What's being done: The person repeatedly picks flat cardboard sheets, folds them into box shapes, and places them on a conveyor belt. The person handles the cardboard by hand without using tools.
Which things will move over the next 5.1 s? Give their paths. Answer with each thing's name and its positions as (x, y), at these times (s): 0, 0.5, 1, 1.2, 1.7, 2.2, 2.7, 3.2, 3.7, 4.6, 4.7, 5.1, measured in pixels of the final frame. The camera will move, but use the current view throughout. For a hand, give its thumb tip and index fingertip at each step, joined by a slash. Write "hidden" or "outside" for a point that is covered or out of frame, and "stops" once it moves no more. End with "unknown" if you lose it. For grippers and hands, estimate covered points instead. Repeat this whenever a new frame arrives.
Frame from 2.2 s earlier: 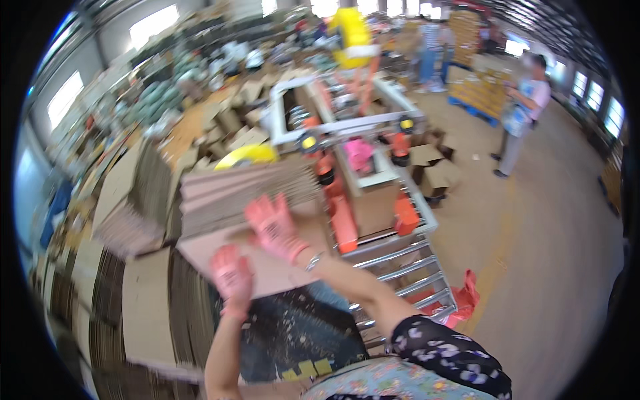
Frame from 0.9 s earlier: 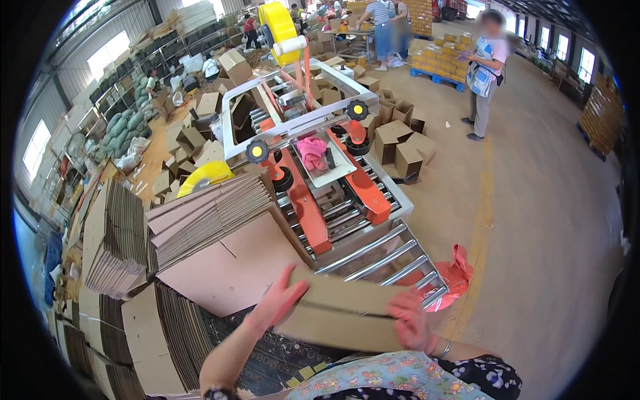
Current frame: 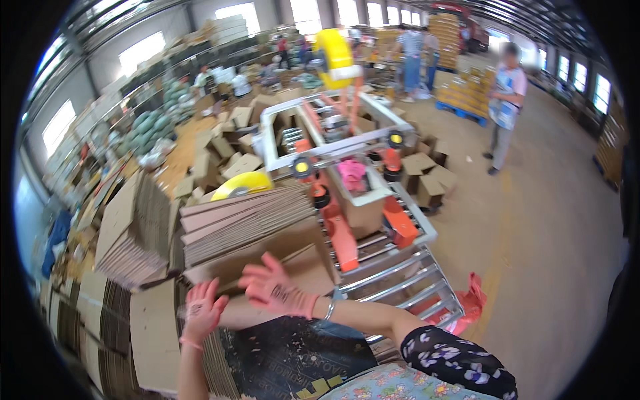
brown cardboard box: (265, 285) (352, 343) (370, 339) (415, 290) (372, 217) hidden hidden hidden hidden hidden hidden hidden
brown cardboard box: hidden (262, 269) (262, 269) (262, 269) (262, 269) (271, 297) (345, 324) (336, 339) (394, 246) (375, 222) (371, 219) hidden
brown cardboard box: hidden hidden hidden hidden hidden hidden (265, 271) (265, 271) (265, 271) (265, 271) (251, 274) (249, 309)
left hand: (227, 302)/(213, 281) (307, 350)/(296, 354) (301, 342)/(282, 316) (363, 275)/(359, 263) (313, 271)/(311, 261) (215, 288)/(202, 282) (295, 392)/(306, 371) (293, 306)/(281, 287) (397, 240)/(398, 226) (346, 281)/(341, 265) (288, 285)/(275, 271) (204, 296)/(194, 284)
right hand: (256, 300)/(254, 293) (329, 380)/(342, 378) (382, 346)/(375, 325) (434, 329)/(435, 317) (335, 254)/(337, 237) (292, 345)/(296, 337) (317, 369)/(306, 359) (386, 357)/(381, 343) (420, 276)/(423, 262) (351, 247)/(352, 233) (271, 248)/(268, 227) (287, 340)/(290, 329)

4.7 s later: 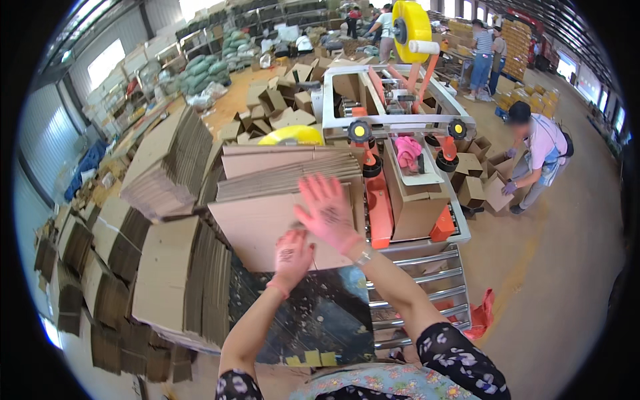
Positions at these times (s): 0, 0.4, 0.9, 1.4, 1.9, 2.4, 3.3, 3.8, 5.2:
brown cardboard box: (280, 228) (268, 262) (326, 307) (332, 334) (446, 280) (422, 201) hidden hidden hidden
brown cardboard box: hidden (329, 224) (329, 224) (329, 224) (329, 224) (290, 208) (351, 317) (406, 304) hidden
brown cardboard box: hidden hidden hidden hidden hidden hidden (298, 215) (298, 215) (333, 306)
left hand: (314, 247)/(306, 229) (225, 240)/(219, 226) (301, 293)/(286, 300) (302, 324)/(303, 298) (442, 229)/(440, 218) (305, 229)/(300, 221) (323, 328)/(310, 317) (335, 285)/(331, 260) (305, 304)/(293, 307)
right hand: (308, 205)/(310, 183) (299, 304)/(306, 293) (312, 351)/(320, 349) (355, 305)/(360, 285) (467, 317)/(471, 305) (305, 208)/(306, 186) (333, 350)/(342, 343) (404, 334)/(408, 315) (354, 354)/(363, 347)

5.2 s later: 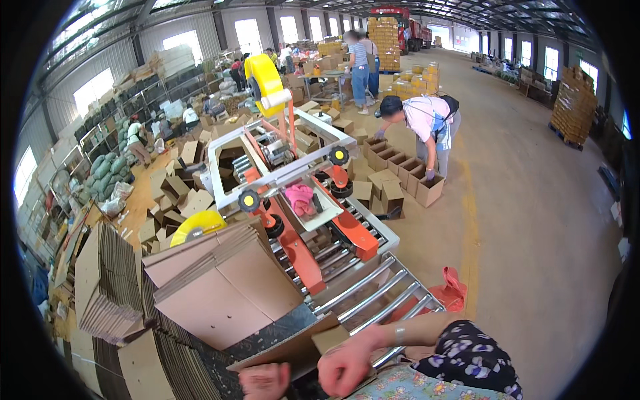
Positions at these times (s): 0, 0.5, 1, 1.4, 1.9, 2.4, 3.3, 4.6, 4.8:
brown cardboard box: (300, 362) (308, 380) (378, 272) (332, 234) hidden hidden hidden hidden hidden
brown cardboard box: (230, 295) (230, 295) (230, 295) (219, 295) (249, 352) (305, 373) (336, 244) hidden hidden
brown cardboard box: hidden hidden hidden hidden (224, 290) (224, 290) (224, 290) (305, 375) (327, 354)
left hand: (278, 370)/(269, 376) (273, 378)/(249, 362) (367, 236)/(361, 223) (257, 305)/(245, 301) (208, 337)/(189, 337) outside/(275, 383) (318, 282)/(312, 270) (294, 396)/(277, 375) (288, 341)/(276, 326)
right hand: (342, 393)/(346, 383) (346, 357)/(331, 339) (405, 288)/(405, 277) (230, 283)/(219, 261) (323, 364)/(319, 358) (296, 370)/(288, 359) (335, 265)/(334, 253) (323, 351)/(303, 338) (385, 355)/(374, 342)

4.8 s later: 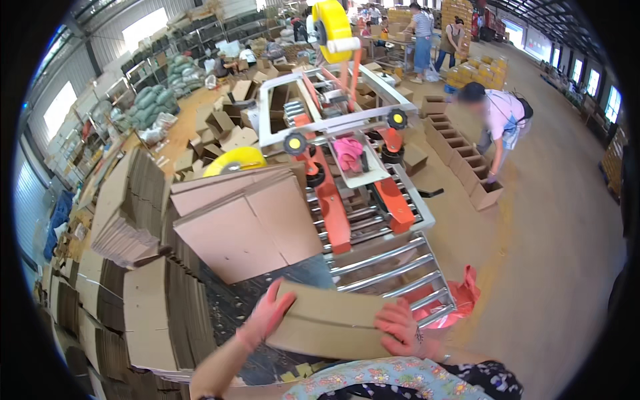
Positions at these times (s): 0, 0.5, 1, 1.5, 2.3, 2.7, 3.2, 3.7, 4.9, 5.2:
brown cardboard box: (330, 322) (377, 214) (348, 184) hidden hidden hidden hidden hidden hidden hidden
brown cardboard box: (250, 230) (250, 230) (239, 255) (304, 335) (405, 280) (368, 201) hidden hidden hidden hidden
brown cardboard box: hidden hidden hidden (244, 233) (244, 233) (244, 233) (249, 252) (335, 309) (369, 201) hidden
brown cardboard box: hidden hidden hidden hidden hidden hidden (235, 204) (235, 204) (237, 227) (235, 249)
left hand: (297, 298)/(289, 279) (369, 236)/(369, 224) (228, 242)/(217, 227) (291, 335)/(282, 331) (389, 239)/(386, 226) (331, 247)/(329, 234) (208, 248)/(200, 236) (287, 341)/(286, 334) (282, 252)/(276, 242) (219, 247)/(211, 233)
right hand: (386, 339)/(380, 322) (393, 241)/(400, 228) (247, 246)/(244, 235) (321, 361)/(322, 355) (443, 312)/(443, 301) (344, 230)/(346, 214) (250, 280)/(246, 270) (297, 355)/(294, 354) (255, 213)/(249, 191) (236, 250)/(230, 236)

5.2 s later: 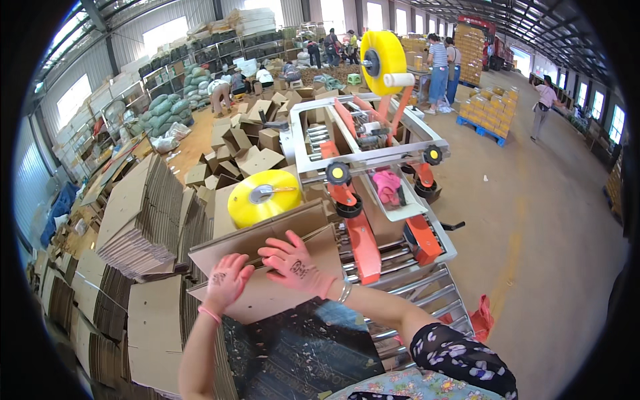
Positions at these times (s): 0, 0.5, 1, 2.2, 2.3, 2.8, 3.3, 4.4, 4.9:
brown cardboard box: (270, 275) (352, 353) (363, 363) (403, 221) hidden hidden hidden hidden hidden
brown cardboard box: (255, 235) (255, 235) (255, 235) (275, 273) (267, 302) (337, 352) (432, 322) hidden hidden
brown cardboard box: hidden hidden hidden (304, 240) (304, 240) (304, 240) (304, 240) (308, 309) (357, 352)
left hand: (251, 271)/(242, 255) (326, 360)/(320, 354) (317, 343)/(304, 320) (235, 260)/(228, 249) (227, 275)/(213, 268) outside/(313, 377) (429, 282)/(418, 266) (253, 308)/(248, 292) (287, 357)/(289, 344)
right hand: (271, 276)/(267, 262) (372, 395)/(369, 396) (393, 362)/(390, 344) (279, 299)/(279, 292) (322, 340)/(324, 331) (341, 374)/(337, 363) (467, 343)/(468, 331) (272, 299)/(270, 285) (306, 363)/(284, 337)

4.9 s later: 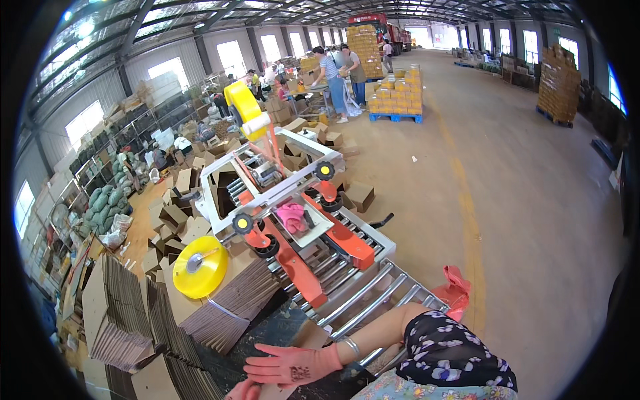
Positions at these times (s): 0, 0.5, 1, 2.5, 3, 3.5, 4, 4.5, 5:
brown cardboard box: (290, 370) (292, 368) (259, 383) (254, 393) (249, 377) (265, 370) (258, 355) (234, 364) (306, 393)
left hand: (256, 392)/(254, 381) (243, 379)/(244, 380) (255, 379)/(263, 381) outside (238, 398)/(244, 399) (272, 354)/(274, 350) (258, 349)/(259, 352) (228, 377)/(207, 360) (297, 384)/(286, 391)
right hand: (281, 392)/(249, 376) (299, 387)/(279, 382) (273, 365)/(253, 352) (287, 373)/(268, 369) (302, 370)/(284, 366) (288, 349)/(269, 336) (279, 349)/(269, 340) (268, 347)/(282, 340) (345, 394)/(347, 383)

